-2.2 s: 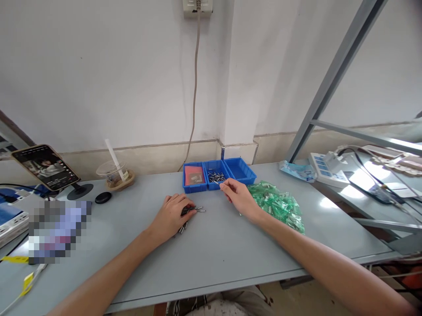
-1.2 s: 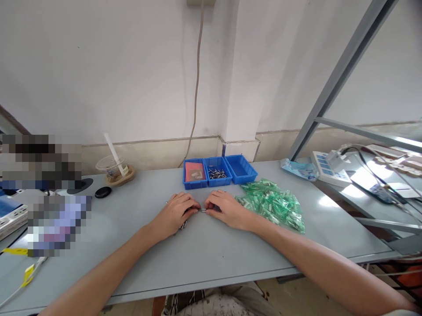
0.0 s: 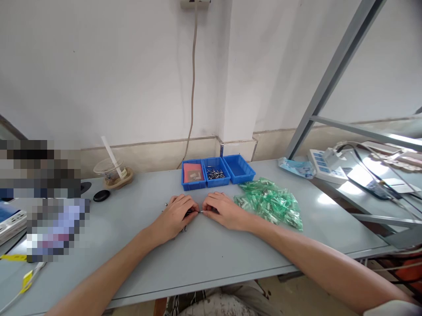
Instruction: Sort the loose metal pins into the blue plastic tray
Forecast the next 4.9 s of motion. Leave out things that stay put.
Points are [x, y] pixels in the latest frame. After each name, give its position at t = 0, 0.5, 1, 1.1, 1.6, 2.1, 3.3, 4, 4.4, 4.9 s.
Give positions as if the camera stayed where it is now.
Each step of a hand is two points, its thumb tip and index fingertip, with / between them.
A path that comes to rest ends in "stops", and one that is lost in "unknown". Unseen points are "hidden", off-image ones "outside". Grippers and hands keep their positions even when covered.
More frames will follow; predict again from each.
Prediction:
small metal pin: [201, 212] [209, 197] [216, 188] [216, 189] [217, 189] [218, 182] [212, 185] [211, 184] [212, 195] [211, 186]
left hand: [197, 211]/[197, 214] [196, 211]/[197, 215] [195, 207]/[197, 209] [194, 205]/[199, 206] [192, 199]/[192, 200] [188, 195]/[188, 196] stops
right hand: [205, 212]/[206, 213] [211, 197]/[211, 199] [219, 187]/[223, 189] [219, 186]/[224, 188] [219, 181]/[221, 185] [218, 183]/[219, 185] [215, 187]/[217, 192] [215, 188]/[216, 193] [213, 195]/[216, 196] [213, 188]/[211, 193]

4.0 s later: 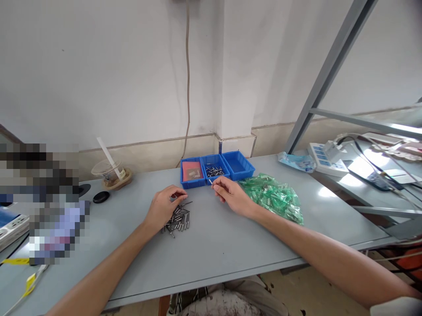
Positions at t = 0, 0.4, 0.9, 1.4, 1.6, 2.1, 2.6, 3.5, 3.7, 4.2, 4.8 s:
small metal pin: [210, 182] [212, 192] [210, 183] [210, 181] [212, 180] [212, 179] [213, 180] [208, 185] [206, 189] [204, 190] [207, 185]
right hand: [214, 186]/[215, 190] [212, 193]/[216, 194] [212, 185]/[210, 191] [212, 184]/[213, 188] [214, 182]/[214, 185] [214, 183]/[214, 184] [214, 182]/[214, 184] [210, 189]/[214, 189] [209, 192]/[212, 191] [208, 193]/[211, 194] [211, 185]/[212, 192]

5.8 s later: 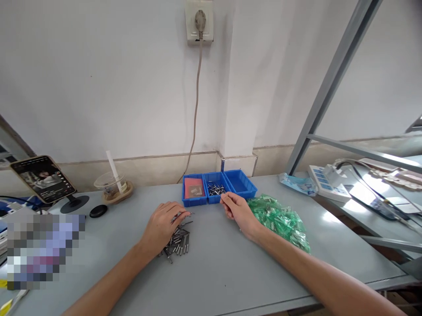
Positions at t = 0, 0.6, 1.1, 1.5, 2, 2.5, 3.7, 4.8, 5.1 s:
small metal pin: hidden [198, 226] [214, 210] [217, 208] [218, 198] [215, 202] [211, 203] [212, 203] [214, 199]
left hand: [188, 212]/[187, 216] [197, 220]/[192, 229] [185, 207]/[180, 217] [186, 209]/[181, 217] [186, 210]/[181, 218] [187, 213]/[183, 219] stops
right hand: [221, 193]/[222, 204] [203, 229]/[202, 231] [213, 214]/[221, 217] [215, 207]/[223, 211] [218, 196]/[219, 202] [215, 204]/[217, 203] [214, 203]/[214, 210] [215, 205]/[218, 207] [216, 200]/[216, 207]

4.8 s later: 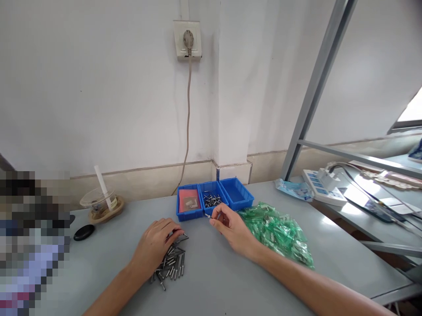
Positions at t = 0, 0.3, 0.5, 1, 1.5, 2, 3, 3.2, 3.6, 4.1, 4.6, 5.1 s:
small metal pin: hidden hidden hidden hidden hidden [185, 234] [185, 231] [186, 231] [186, 230] [185, 230] [187, 231] [194, 241]
left hand: [182, 230]/[180, 235] [182, 230]/[179, 235] [182, 230]/[178, 235] [182, 230]/[177, 236] [182, 231]/[176, 237] [183, 232]/[177, 238] [182, 229]/[178, 234] [183, 230]/[178, 236] [183, 231]/[178, 235] [181, 231]/[181, 233] [183, 232]/[181, 235] [189, 240]/[188, 243]
right hand: [210, 219]/[215, 221] [211, 214]/[212, 221] [212, 213]/[212, 221] [211, 215]/[212, 222] [212, 215]/[212, 220] [212, 214]/[213, 219] [212, 216]/[215, 218] [213, 217]/[216, 218] [212, 215]/[214, 224] [210, 220]/[214, 221] [213, 211]/[217, 222] [205, 226]/[203, 221]

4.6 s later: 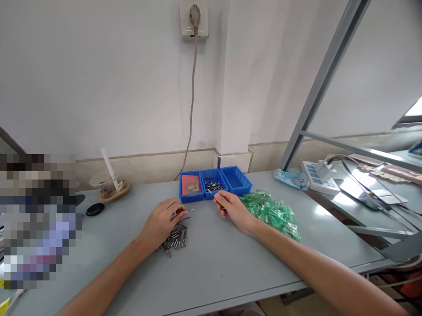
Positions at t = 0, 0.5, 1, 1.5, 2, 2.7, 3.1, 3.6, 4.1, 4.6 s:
small metal pin: [190, 211] [196, 218] [198, 224] [206, 207] [210, 206] [210, 205] [208, 203] [209, 203] [212, 195] [212, 192]
left hand: [186, 211]/[184, 214] [192, 218]/[191, 220] [195, 223]/[195, 225] [181, 207]/[185, 206] [179, 205]/[184, 204] [179, 204]/[183, 203] stops
right hand: [214, 193]/[217, 204] [206, 206]/[204, 203] [201, 224]/[202, 225] [206, 207]/[206, 210] [209, 201]/[215, 208] [210, 202]/[205, 200] [210, 201]/[210, 207] [210, 202]/[210, 200] [211, 198]/[214, 201] [212, 196]/[214, 200]

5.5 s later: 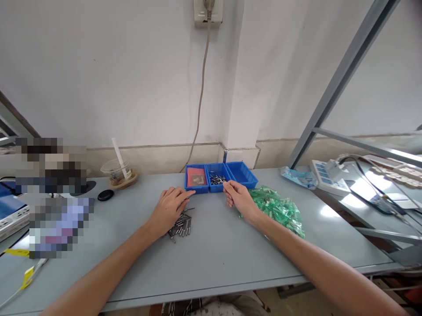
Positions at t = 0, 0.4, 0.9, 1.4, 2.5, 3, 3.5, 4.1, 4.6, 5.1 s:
small metal pin: hidden [194, 201] [203, 210] [207, 204] [218, 188] [214, 189] [218, 180] hidden hidden hidden
small metal pin: hidden hidden hidden hidden hidden hidden hidden [202, 213] [203, 214] [206, 203]
pile of loose metal pins: [180, 226] [180, 226] [180, 226] [183, 227] [190, 214] [190, 215] [190, 213] [189, 212] [193, 211] [186, 214]
left hand: [187, 198]/[194, 194] [192, 203]/[193, 200] [201, 216]/[203, 210] [198, 222]/[197, 208] [200, 214]/[201, 213] [201, 216]/[200, 213] [198, 211]/[206, 211] [197, 212]/[198, 212] [199, 213]/[203, 210] [192, 212]/[198, 213]
right hand: [223, 181]/[226, 192] [212, 200]/[209, 198] [207, 212]/[206, 215] [215, 202]/[209, 205] [218, 191]/[218, 191] [219, 190]/[219, 193] [222, 181]/[217, 181] [207, 211]/[207, 214] [211, 208]/[210, 215] [215, 201]/[207, 204]

